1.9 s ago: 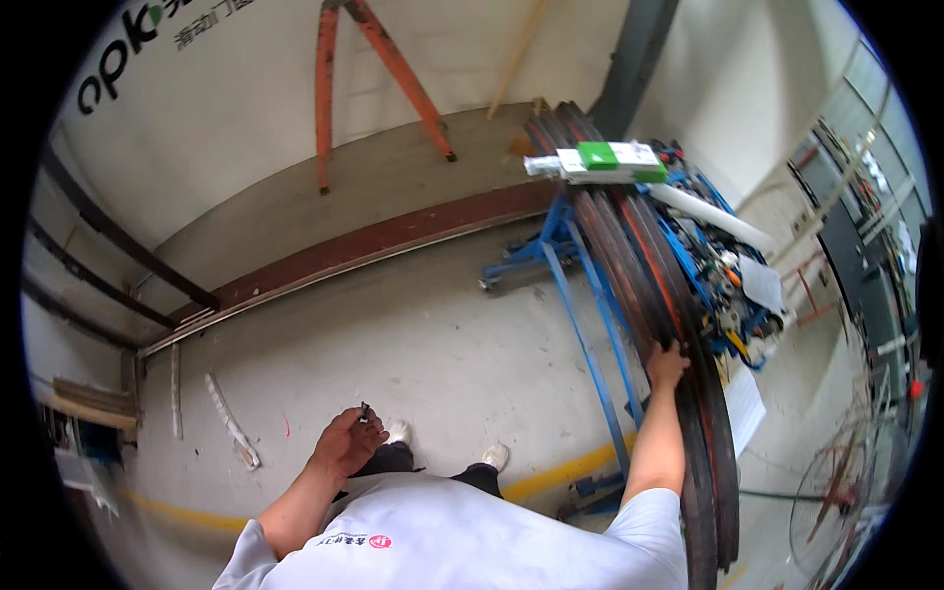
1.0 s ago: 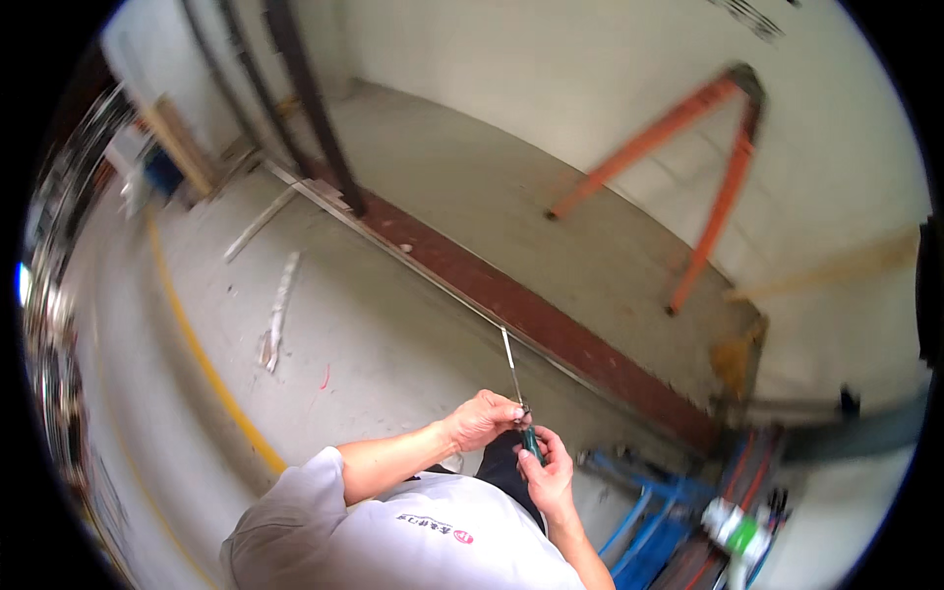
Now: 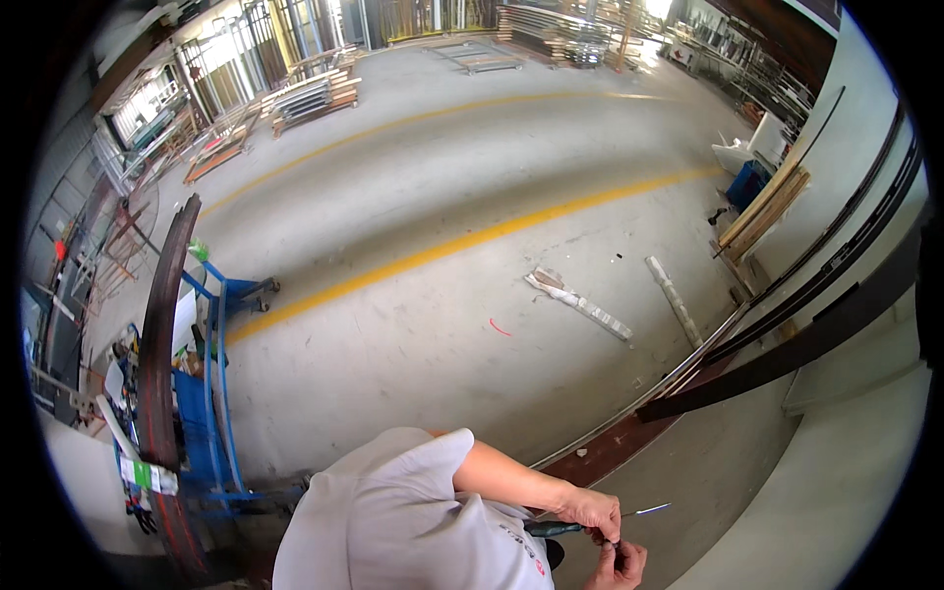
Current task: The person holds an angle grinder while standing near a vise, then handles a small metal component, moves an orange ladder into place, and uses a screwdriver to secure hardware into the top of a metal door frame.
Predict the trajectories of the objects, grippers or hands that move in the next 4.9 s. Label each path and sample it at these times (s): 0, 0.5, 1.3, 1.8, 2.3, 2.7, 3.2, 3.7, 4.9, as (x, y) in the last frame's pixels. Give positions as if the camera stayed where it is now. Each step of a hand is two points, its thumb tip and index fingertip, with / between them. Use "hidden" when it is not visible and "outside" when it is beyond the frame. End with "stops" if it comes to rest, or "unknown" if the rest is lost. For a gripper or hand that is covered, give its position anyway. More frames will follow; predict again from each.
green-handled long screwdriver: (590, 522) outside outside outside outside outside outside (806, 553) (817, 530)
small dark metal fitting: (615, 547) outside hidden hidden hidden hidden hidden hidden hidden
orange folding ladder: hidden hidden hidden hidden outside outside outside (706, 580) (761, 493)
left hand: (616, 542)/(606, 545) outside outside outside outside outside (785, 586)/(792, 575) (809, 546)/(814, 539) (815, 530)/(814, 526)
right hand: (613, 547)/(618, 543) outside outside outside outside outside outside (719, 530)/(721, 534) (755, 466)/(760, 468)

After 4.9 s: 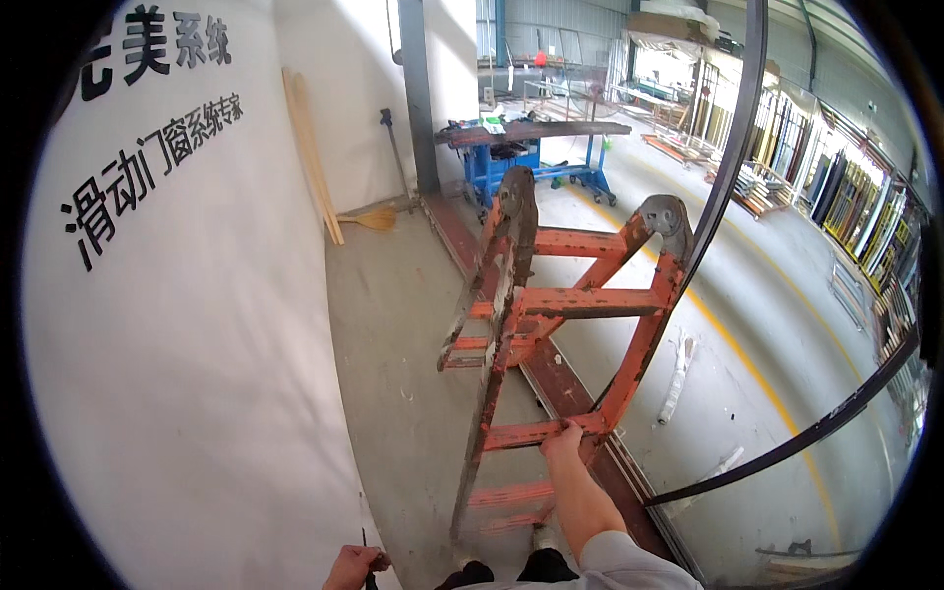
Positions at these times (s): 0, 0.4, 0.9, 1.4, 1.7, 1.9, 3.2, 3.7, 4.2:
green-handled long screwdriver: (367, 560) (367, 560) (423, 578) (497, 570) (503, 576) (488, 573) hidden (314, 382) hidden
orange folding ladder: (553, 347) (546, 357) (518, 382) (523, 411) (518, 406) (526, 402) (545, 419) (608, 417) (596, 419)
left hand: (375, 552)/(384, 560) (375, 554)/(386, 563) (427, 576)/(438, 588) (501, 564)/(499, 582) (508, 575)/(510, 589) (503, 582)/outside unknown
right hand: (567, 422)/(565, 428) (569, 426)/(568, 435) (577, 455)/(572, 458) (591, 453)/(587, 453) (599, 450)/(598, 452) (608, 456)/(606, 456) (589, 461)/(586, 458) (619, 472)/(615, 471) (618, 480)/(611, 480)

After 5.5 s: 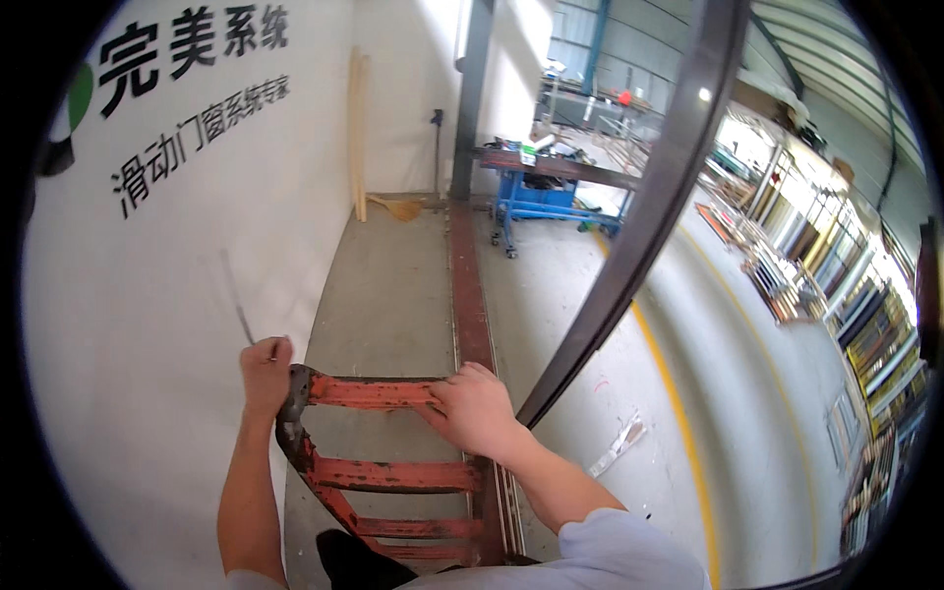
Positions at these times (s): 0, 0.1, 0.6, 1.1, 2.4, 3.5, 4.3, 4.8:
green-handled long screwdriver: (251, 339) (256, 338) (278, 371) (276, 297) hidden (619, 17) outside outside
left hand: (281, 341)/(279, 354) (292, 347)/(289, 356) (320, 380)/(312, 383) (322, 314)/(314, 323) (423, 224)/(397, 256) outside outside unknown
right hand: (428, 406)/(439, 396) (430, 410)/(439, 396) (452, 417)/(455, 412) (440, 391)/(447, 382) unknown

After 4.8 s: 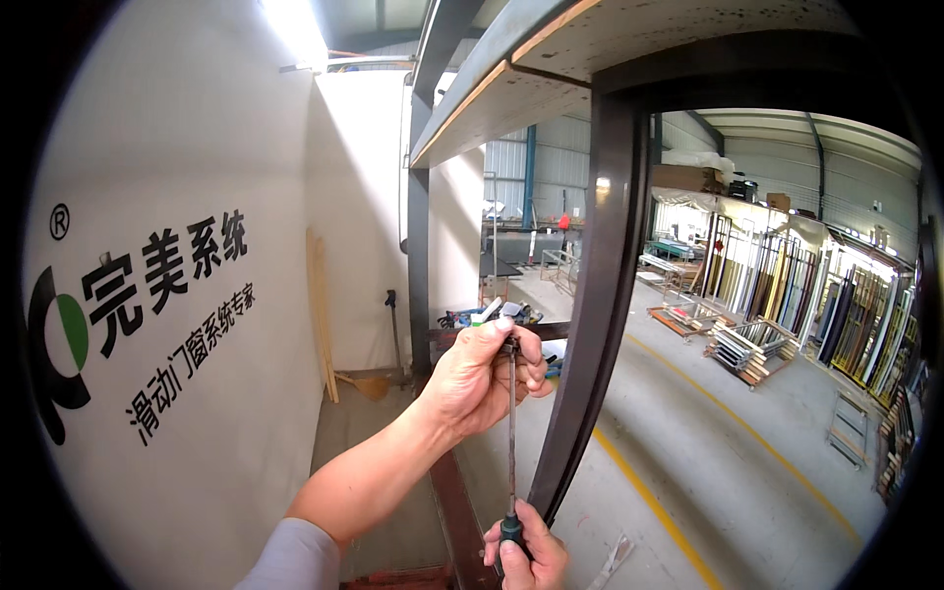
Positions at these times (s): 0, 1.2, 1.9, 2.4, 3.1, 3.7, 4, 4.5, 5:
green-handled long screwdriver: (512, 472) (604, 459) (611, 476) (610, 470) (645, 407) (685, 307) (690, 275) (685, 250) (689, 236)
small dark metal fitting: (510, 344) (617, 290) (617, 289) (618, 286) (652, 244) (688, 146) (685, 120) (668, 109) (668, 106)
left hand: (494, 310)/(524, 356) (610, 260)/(636, 292) (605, 258)/(637, 288) (606, 255)/(634, 287) (640, 214)/(683, 226) (682, 129)/(713, 148) (677, 104)/(703, 129) (654, 94)/(669, 106) (653, 89)/(667, 101)
right hand: (511, 544)/(519, 499) (619, 389)/(619, 314) (628, 385)/(611, 328) (623, 383)/(607, 324) (659, 329)/(663, 264) (700, 225)/(691, 164) (704, 183)/(692, 132) (693, 148)/(678, 112) (691, 140)/(678, 103)

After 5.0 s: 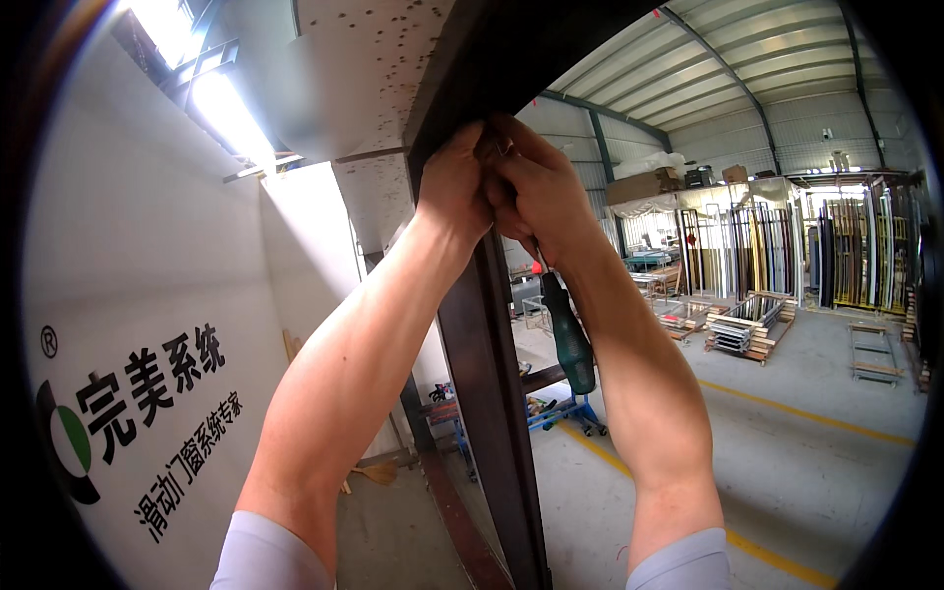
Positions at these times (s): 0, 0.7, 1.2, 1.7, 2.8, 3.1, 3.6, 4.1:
green-handled long screwdriver: (543, 265) (538, 269) (537, 263) (539, 263) (542, 258) (531, 260) (521, 259) (524, 268)
left hand: (468, 122)/(490, 127) (471, 122)/(493, 124) (471, 118)/(490, 123) (470, 122)/(490, 124) (462, 126)/(486, 126) (458, 128)/(483, 128) (460, 130)/(489, 133) (472, 144)/(496, 143)
right hand: (500, 161)/(489, 125) (498, 161)/(490, 121) (498, 163)/(490, 121) (499, 162)/(490, 122) (501, 166)/(488, 125) (497, 163)/(488, 124) (497, 160)/(491, 155) (504, 178)/(502, 175)

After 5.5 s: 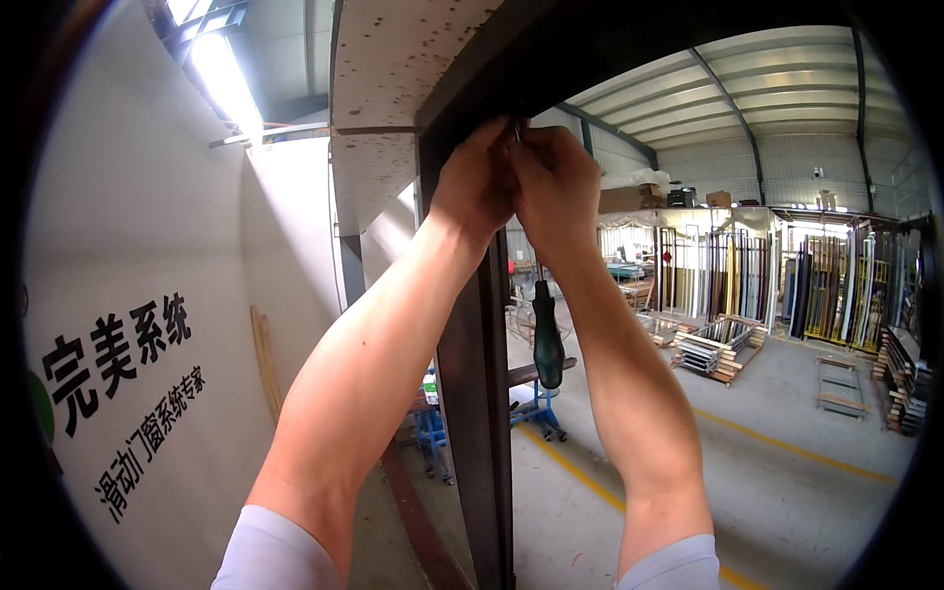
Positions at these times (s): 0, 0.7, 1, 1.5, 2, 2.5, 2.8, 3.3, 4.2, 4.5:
green-handled long screwdriver: (538, 263) (541, 261) (547, 265) (545, 263) (536, 262) (524, 258) (510, 259) (500, 260) (511, 257) (511, 257)
left hand: (496, 122)/(521, 123) (495, 113)/(519, 117) (498, 114)/(524, 126) (486, 112)/(520, 115) (489, 111)/(514, 115) (487, 184)/(500, 189) (505, 229)/(515, 236) (503, 235)/(506, 226) (514, 225)/(512, 224) (495, 227)/(494, 226)
right hand: (521, 151)/(518, 148) (524, 141)/(523, 137) (527, 139)/(520, 139) (525, 142)/(517, 136) (524, 138)/(518, 130) (510, 140)/(503, 135) (498, 146)/(492, 143) (489, 149)/(482, 150) (488, 148)/(488, 141) (525, 205)/(541, 202)

